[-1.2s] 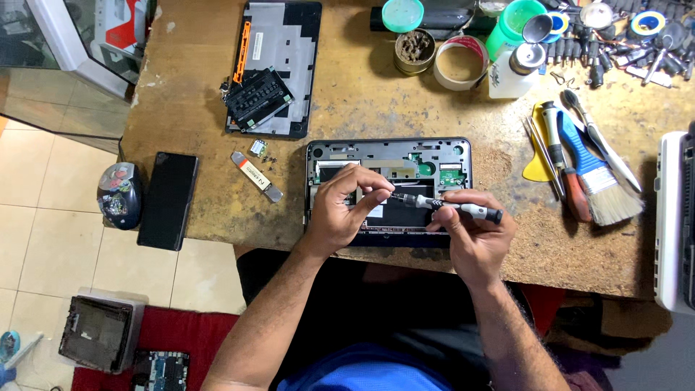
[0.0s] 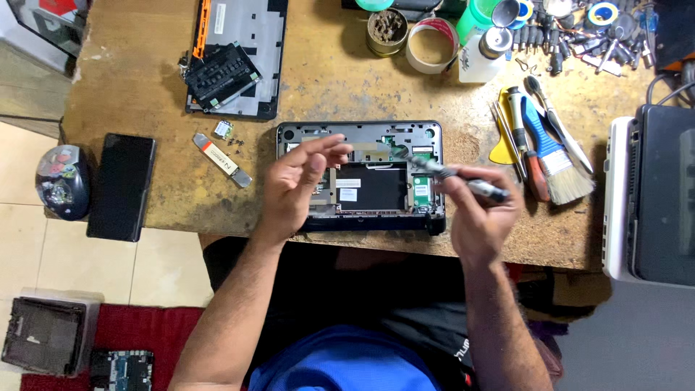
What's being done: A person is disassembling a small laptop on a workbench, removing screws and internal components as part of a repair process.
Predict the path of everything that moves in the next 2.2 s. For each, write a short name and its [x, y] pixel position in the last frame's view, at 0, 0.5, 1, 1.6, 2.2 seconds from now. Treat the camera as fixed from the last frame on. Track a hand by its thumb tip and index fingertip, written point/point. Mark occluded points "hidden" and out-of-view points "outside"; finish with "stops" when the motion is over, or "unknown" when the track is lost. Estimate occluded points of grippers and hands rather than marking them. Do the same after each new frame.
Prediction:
black and silver precision screwdriver: [456, 178] [486, 156] [478, 160] stops
flat metal pry tool with cream label: [223, 160] [223, 160] [203, 160] [200, 165] [175, 168]
left hand: [323, 159]/[344, 139] [241, 176]/[239, 165] [241, 198]/[224, 178] [216, 176]/[194, 155] [199, 175]/[198, 166]
right hand: [447, 177]/[458, 172] [490, 160]/[497, 164] [464, 168]/[468, 160] [423, 165]/[442, 145] [422, 167]/[440, 145]

